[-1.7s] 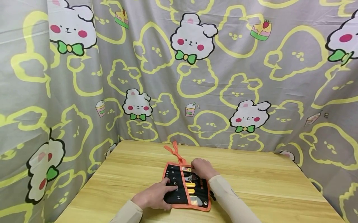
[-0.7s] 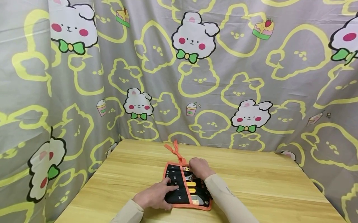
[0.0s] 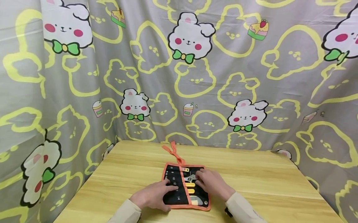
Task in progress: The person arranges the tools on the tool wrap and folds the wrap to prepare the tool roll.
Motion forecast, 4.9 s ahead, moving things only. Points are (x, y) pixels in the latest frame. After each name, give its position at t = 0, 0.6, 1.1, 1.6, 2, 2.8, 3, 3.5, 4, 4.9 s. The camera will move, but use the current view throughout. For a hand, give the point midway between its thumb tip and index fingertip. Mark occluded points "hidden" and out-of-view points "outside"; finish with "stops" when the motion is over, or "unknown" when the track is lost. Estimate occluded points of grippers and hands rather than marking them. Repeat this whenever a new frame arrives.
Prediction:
black tool wrap with orange trim and ties: (186, 187) (186, 187) (198, 195) (199, 192) (199, 192) (199, 192) (199, 192) (198, 191) (198, 191) (200, 198)
left hand: (176, 202) (186, 207) (188, 214) (184, 212) (181, 211) (182, 200) (183, 200) (185, 203) (184, 204) (183, 210)
right hand: (197, 184) (205, 212) (213, 216) (214, 213) (214, 213) (211, 205) (211, 206) (210, 204) (210, 204) (213, 211)

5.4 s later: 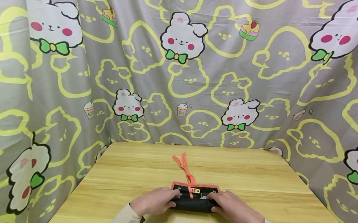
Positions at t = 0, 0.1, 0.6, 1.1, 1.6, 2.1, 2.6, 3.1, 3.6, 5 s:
black tool wrap with orange trim and ties: (194, 198) (194, 199) (194, 204) (194, 204) (194, 202) (193, 198) (193, 200) (193, 209) (192, 205) (193, 196)
left hand: (179, 206) (178, 207) (177, 208) (177, 199) (177, 198) (179, 204) (177, 205) (176, 211) (177, 205) (178, 198)
right hand: (210, 210) (209, 210) (210, 209) (208, 198) (209, 198) (206, 200) (208, 207) (209, 215) (207, 206) (207, 201)

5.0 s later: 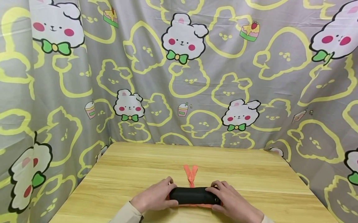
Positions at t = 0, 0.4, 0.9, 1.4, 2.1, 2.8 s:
black tool wrap with orange trim and ties: (194, 196) (194, 197) (194, 199) (194, 207) (193, 199) (193, 194)
left hand: (178, 198) (178, 200) (178, 205) (176, 211) (178, 197) (177, 197)
right hand: (207, 201) (207, 201) (210, 204) (211, 213) (208, 199) (209, 197)

